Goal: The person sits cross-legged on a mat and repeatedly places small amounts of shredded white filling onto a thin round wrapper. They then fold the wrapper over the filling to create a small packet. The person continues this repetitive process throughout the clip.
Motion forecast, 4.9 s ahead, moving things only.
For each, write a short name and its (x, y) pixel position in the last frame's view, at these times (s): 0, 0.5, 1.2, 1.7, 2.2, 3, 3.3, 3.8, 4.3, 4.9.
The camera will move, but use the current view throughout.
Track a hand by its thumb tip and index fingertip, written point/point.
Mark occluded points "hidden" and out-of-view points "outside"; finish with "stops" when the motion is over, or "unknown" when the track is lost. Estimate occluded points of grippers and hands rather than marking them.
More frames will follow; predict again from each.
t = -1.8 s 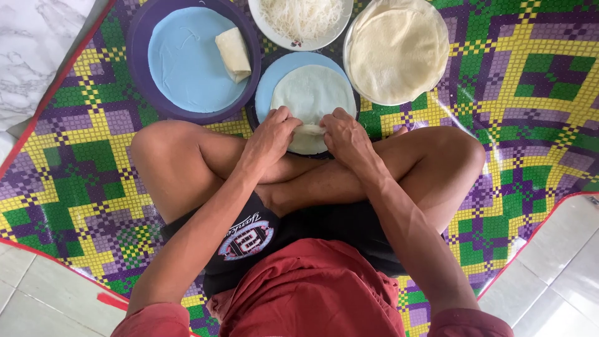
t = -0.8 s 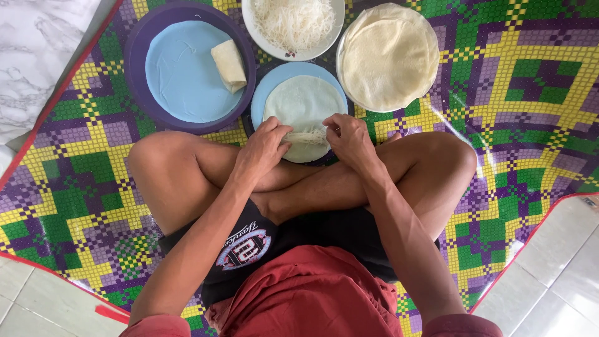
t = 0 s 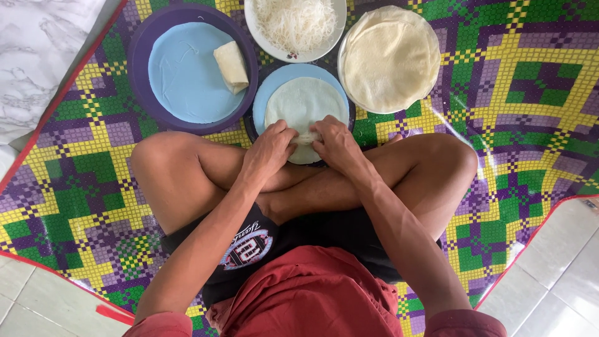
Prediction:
pinch of white shreds: hidden hidden hidden (300, 30) (296, 20) (309, 8) (313, 13) (311, 14) outside (313, 72)
left hand: (295, 147)/(295, 137) (297, 149)/(296, 131) (292, 119)/(296, 120) (281, 52)/(282, 61) (276, 42)/(277, 35) (301, 16)/(301, 6) (282, 24)/(282, 0) (293, 28)/(296, 24) (285, 25)/(283, 10) (315, 84)/(316, 73)
right hand: (318, 140)/(310, 128) (326, 139)/(320, 121) (311, 98)/(308, 95) (292, 31)/(298, 20) (302, 20)/(299, 14) (325, 3)/outside (327, 15)/(320, 6) (336, 1)/outside outside (316, 67)/(313, 57)

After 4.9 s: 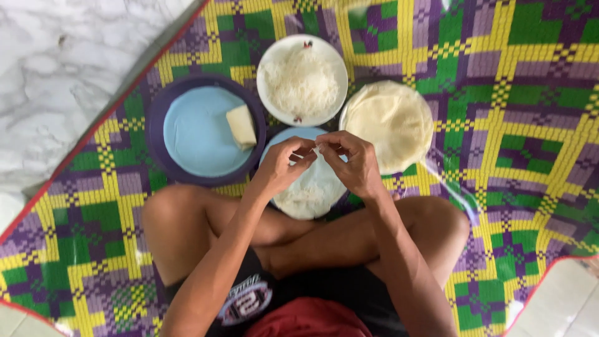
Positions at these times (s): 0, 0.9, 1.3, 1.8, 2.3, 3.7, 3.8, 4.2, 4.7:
pinch of white shreds: hidden hidden hidden hidden hidden (314, 104) (318, 114) (304, 186) hidden
left hand: (318, 157)/(319, 147) (291, 198)/(302, 188) (296, 192)/(303, 184) (295, 134)/(291, 133) (293, 109)/(288, 102) (285, 102)/(291, 98) (284, 115)/(289, 110) (274, 180)/(280, 173) (294, 211)/(296, 193)
right hand: (319, 146)/(317, 138) (317, 196)/(312, 193) (316, 189)/(310, 183) (330, 122)/(331, 116) (311, 106)/(312, 112) (319, 104)/(317, 100) (324, 112)/(323, 108) (307, 184)/(302, 181) (311, 206)/(304, 203)

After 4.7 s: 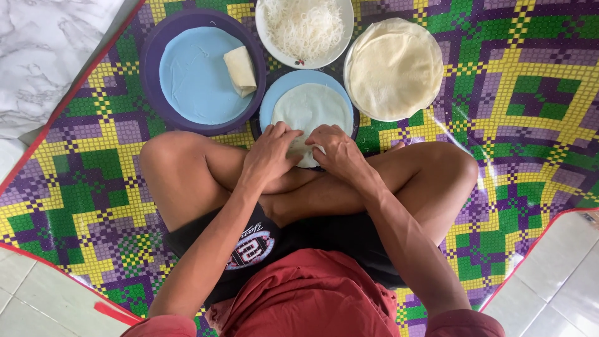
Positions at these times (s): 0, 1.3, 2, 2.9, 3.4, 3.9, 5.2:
right hand: (314, 148)/(307, 145) (322, 151)/(314, 140) (321, 147)/(314, 137) (337, 142)/(319, 128) (326, 141)/(314, 129) (322, 146)/(316, 138) (324, 150)/(319, 139)

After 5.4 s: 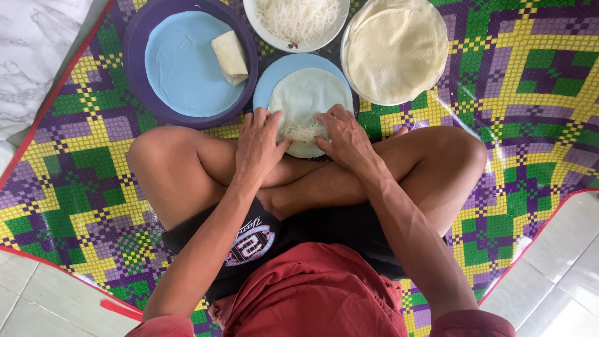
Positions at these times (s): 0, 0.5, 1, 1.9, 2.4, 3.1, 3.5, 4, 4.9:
left hand: (289, 140)/(278, 117) (298, 140)/(296, 130) (298, 142)/(296, 131) (297, 113)/(293, 112) (283, 44)/(286, 43) (271, 24)/(277, 19) (272, 46)/(279, 43) (289, 115)/(288, 94) (293, 136)/(289, 130)
right hand: (321, 139)/(317, 119) (320, 137)/(314, 125) (320, 139)/(316, 124) (310, 122)/(322, 129) (302, 52)/(304, 44) (298, 18)/(296, 16) (330, 28)/(328, 24) (315, 114)/(306, 109) (314, 129)/(314, 128)

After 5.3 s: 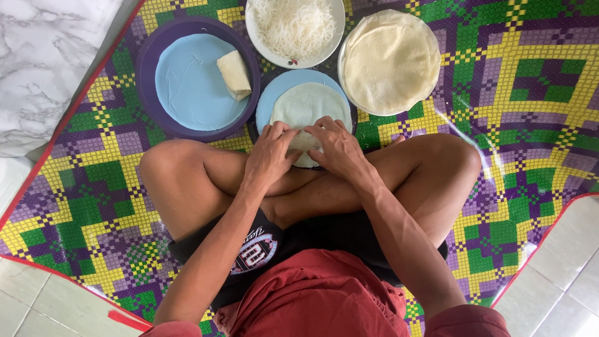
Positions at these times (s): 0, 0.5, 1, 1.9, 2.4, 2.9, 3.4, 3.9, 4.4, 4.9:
left hand: (299, 152)/(297, 133) (300, 153)/(299, 138) (302, 154)/(300, 138) (301, 151)/(299, 138) (303, 141)/(297, 132) (306, 129)/(307, 125) (293, 112)/(299, 111) (275, 57)/(280, 44) (275, 42)/(280, 29) (274, 42)/(280, 30)
right hand: (314, 148)/(305, 131) (319, 151)/(312, 136) (323, 150)/(316, 135) (318, 149)/(314, 140) (317, 142)/(316, 142) (326, 126)/(322, 125) (314, 126)/(311, 117) (311, 45)/(310, 24) (295, 43)/(293, 42) (299, 43)/(304, 31)

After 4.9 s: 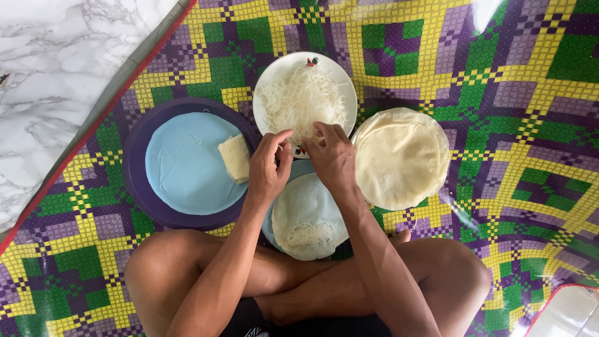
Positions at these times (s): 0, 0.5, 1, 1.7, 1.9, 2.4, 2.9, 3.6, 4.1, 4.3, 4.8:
pinch of white shreds: (308, 135) (310, 136) (314, 137) (309, 134) (317, 131) (344, 126) (333, 137) (303, 251) hidden hidden hidden
left hand: (286, 143)/(293, 131) (288, 143)/(293, 130) (304, 143)/(307, 132) (298, 141)/(300, 131) (294, 142)/(297, 132) (290, 142)/(295, 122) (299, 144)/(306, 136) (284, 234)/(292, 226) (299, 255)/(300, 232) (304, 251)/(303, 231) (306, 251)/(304, 234)
right hand: (310, 138)/(316, 126) (321, 136)/(315, 132) (330, 135)/(323, 132) (322, 136)/(321, 133) (335, 130)/(335, 126) (351, 127)/(352, 122) (338, 138)/(338, 133) (309, 255)/(306, 251) (336, 241)/(331, 232) (332, 243)/(326, 235) (322, 250)/(319, 231)

